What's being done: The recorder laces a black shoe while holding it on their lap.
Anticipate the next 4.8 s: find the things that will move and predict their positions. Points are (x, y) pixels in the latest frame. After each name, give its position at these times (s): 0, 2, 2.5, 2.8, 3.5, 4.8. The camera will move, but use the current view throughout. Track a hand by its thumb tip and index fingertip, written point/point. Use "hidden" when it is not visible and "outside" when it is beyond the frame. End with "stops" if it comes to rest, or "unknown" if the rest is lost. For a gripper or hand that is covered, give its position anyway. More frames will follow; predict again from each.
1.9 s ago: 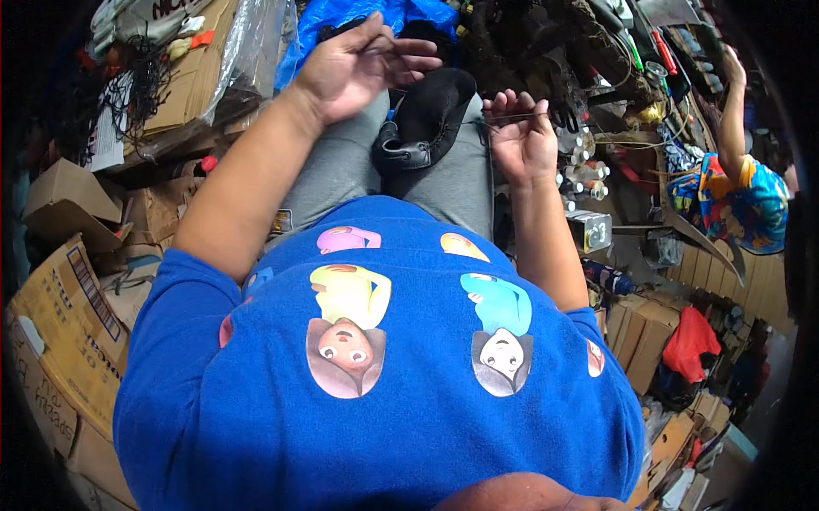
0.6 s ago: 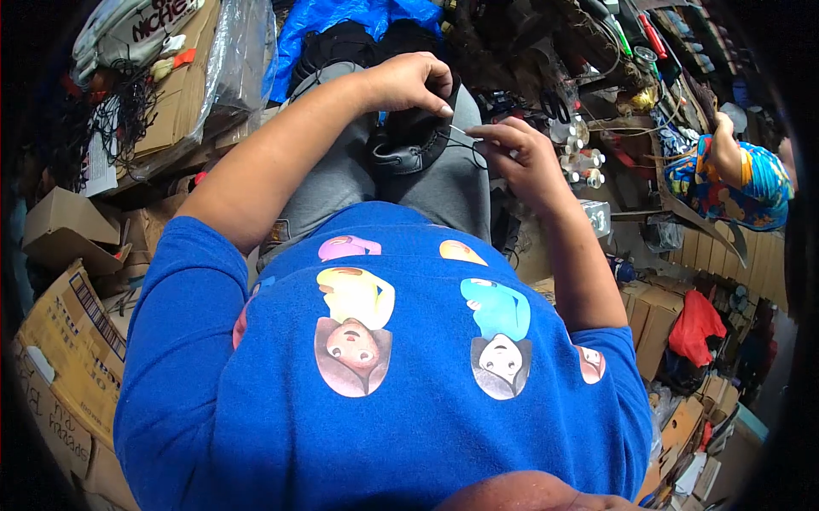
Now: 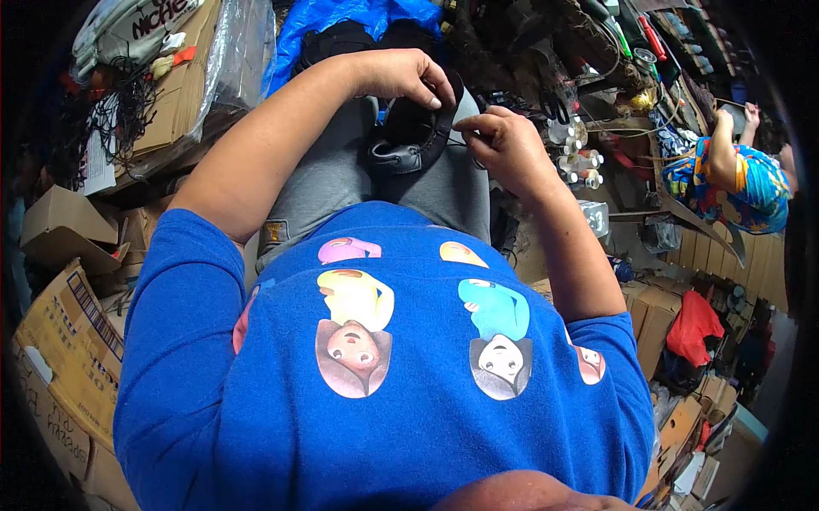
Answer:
thin black lace: (466, 143) (446, 131) (446, 130) (443, 130) (434, 130) (457, 144)
left hand: (435, 110)/(451, 106) (396, 123)/(414, 113) (396, 125)/(414, 119) (403, 123)/(419, 118) (419, 129)/(419, 121) (440, 137)/(414, 125)
right hand: (473, 140)/(461, 126) (478, 146)/(450, 126) (468, 135)/(448, 125) (464, 135)/(446, 124) (439, 131)/(450, 131) (458, 153)/(466, 145)

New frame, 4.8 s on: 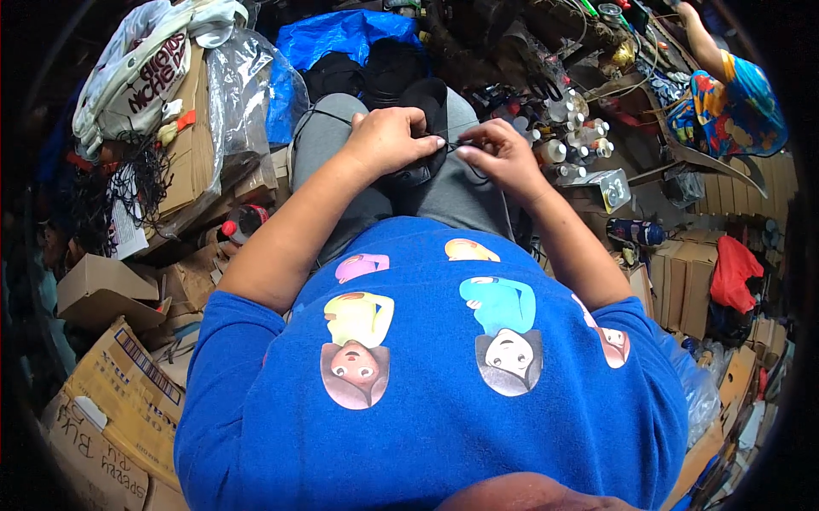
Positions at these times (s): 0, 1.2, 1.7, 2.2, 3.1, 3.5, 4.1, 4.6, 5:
thin black lace: (458, 146) (422, 136) (437, 168) (429, 149) (463, 145) (462, 138) (455, 139) (449, 142) (439, 143)
left hand: (440, 144)/(414, 138) (377, 146)/(388, 140) (441, 155)/(439, 165) (64, 199)/(57, 186) (396, 122)/(405, 87) (431, 132)/(431, 115) (433, 132)/(431, 123) (433, 133)/(435, 125) (420, 143)/(434, 131)
right hand: (461, 154)/(467, 145) (468, 133)/(464, 129) (428, 114)/(418, 118) (642, 195)/(644, 175) (492, 121)/(481, 110) (464, 121)/(456, 116) (456, 137)/(449, 131) (454, 144)/(448, 134) (463, 150)/(454, 149)

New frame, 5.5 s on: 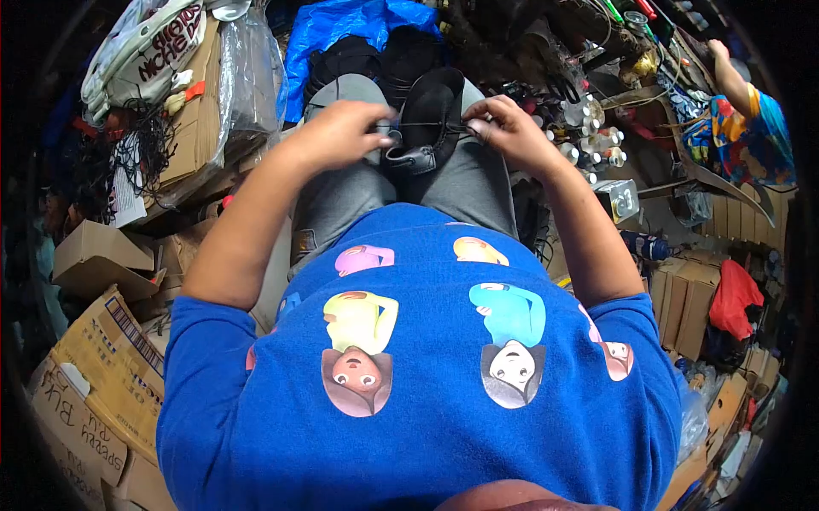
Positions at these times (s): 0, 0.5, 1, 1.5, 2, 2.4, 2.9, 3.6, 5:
black shoe: (426, 123) (426, 123) (426, 123) (448, 129) (441, 123) (427, 139) (416, 126) (438, 124) (427, 133)
thin black lace: (450, 126) (434, 133) (477, 157) (477, 157) (477, 157) (477, 157) (465, 154) (477, 159) (473, 145)
left hand: (386, 140)/(389, 117) (359, 49)/(347, 86) (421, 160)/(410, 128) (425, 167)/(434, 148) (447, 175)/(430, 152) (454, 116)/(462, 99) (445, 113)/(447, 101) (431, 179)/(423, 152) (452, 120)/(470, 114)
right hand: (468, 134)/(471, 122) (524, 81)/(523, 112) (507, 116)/(503, 76) (470, 115)/(487, 117) (455, 120)/(473, 114) (449, 147)/(456, 150) (492, 142)/(493, 147) (459, 109)/(469, 99) (485, 139)/(476, 127)

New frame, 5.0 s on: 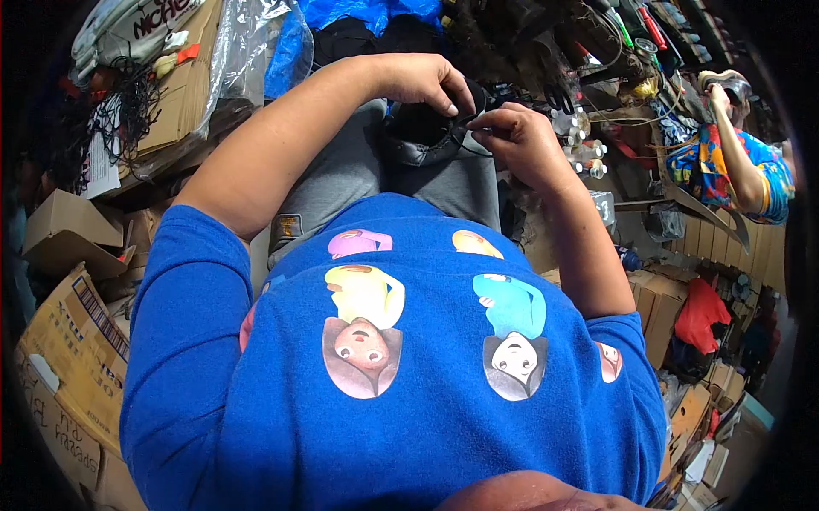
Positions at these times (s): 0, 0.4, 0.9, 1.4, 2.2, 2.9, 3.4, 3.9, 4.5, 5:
thin black lace: (468, 143) (470, 138) (471, 144) (459, 136) (449, 135) (434, 118) (444, 127) (456, 133) stops
left hand: (451, 116)/(469, 112) (446, 124)/(471, 115) (445, 123)/(472, 115) (395, 97)/(433, 91) (400, 106)/(404, 104) (411, 104)/(409, 96) (374, 119)/(394, 113) (409, 120)/(427, 115) (410, 122)/(428, 119) (427, 126)/(441, 121)
right hand: (482, 138)/(474, 125) (483, 141)/(470, 129) (482, 140)/(469, 130) (474, 147)/(465, 131) (472, 161)/(460, 136) (449, 116)/(458, 111) (473, 144)/(469, 133) (487, 147)/(465, 130) (488, 146)/(466, 129) (477, 146)/(461, 128)

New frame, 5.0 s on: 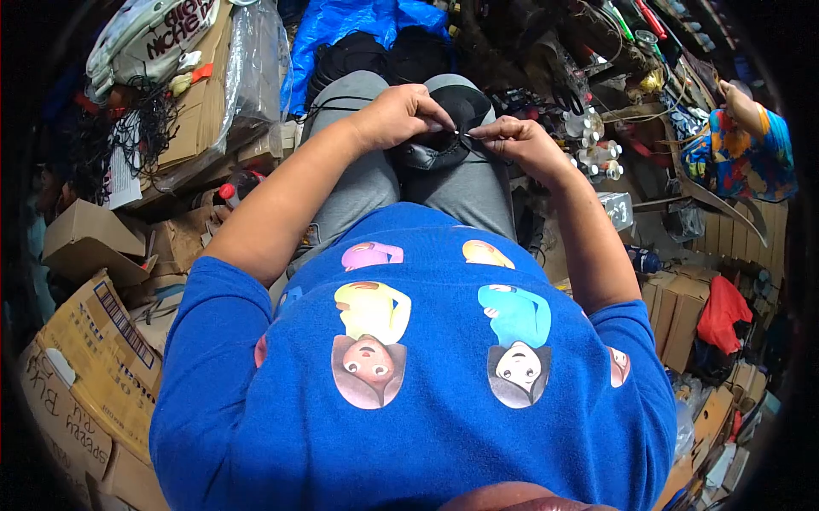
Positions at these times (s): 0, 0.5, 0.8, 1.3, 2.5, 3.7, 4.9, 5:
left hand: (437, 134)/(450, 127) (442, 137)/(448, 125) (451, 136)/(450, 130) (434, 133)/(427, 130) (436, 139)/(443, 131) (437, 129)/(435, 122) (432, 130)/(435, 125) (416, 126)/(422, 122)
right hand: (487, 151)/(471, 133) (474, 145)/(468, 131) (466, 138)/(466, 133) (468, 139)/(469, 136) (479, 149)/(469, 133) (466, 137)/(480, 138) (483, 140)/(483, 138) (492, 142)/(493, 140)

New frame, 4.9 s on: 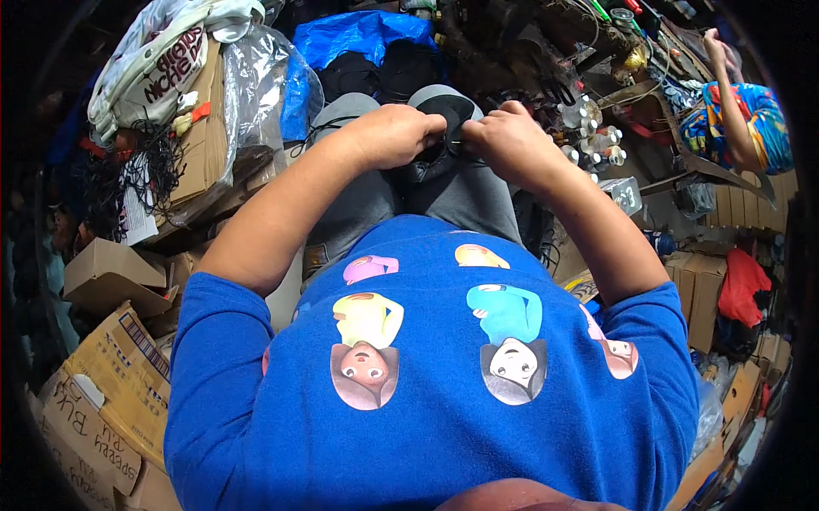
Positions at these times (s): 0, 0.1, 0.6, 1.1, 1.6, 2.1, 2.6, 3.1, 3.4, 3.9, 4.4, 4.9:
black shoe: (443, 138) (439, 139) (429, 156) (429, 156) (429, 156) (429, 156) (427, 150) (431, 149) (429, 148) (434, 138) (434, 138) (434, 154)
thin black lace: (456, 143) (452, 144) (468, 160) (446, 138) (424, 138) (476, 143) (458, 145) (453, 147) (455, 145) (441, 139) (483, 155) hidden
left hand: (426, 142)/(429, 137) (410, 141)/(415, 136) (447, 108)/(446, 117) unknown
right hand: (476, 145)/(476, 144) (486, 146)/(487, 145) (491, 79)/(476, 90) (641, 232)/(646, 221) (527, 154)/(527, 164) (507, 144)/(500, 130) (474, 150)/(465, 139) (481, 158)/(466, 149) (466, 147)/(465, 143) (489, 128)/(489, 121) (545, 146)/(539, 160) (468, 157)/(483, 153)

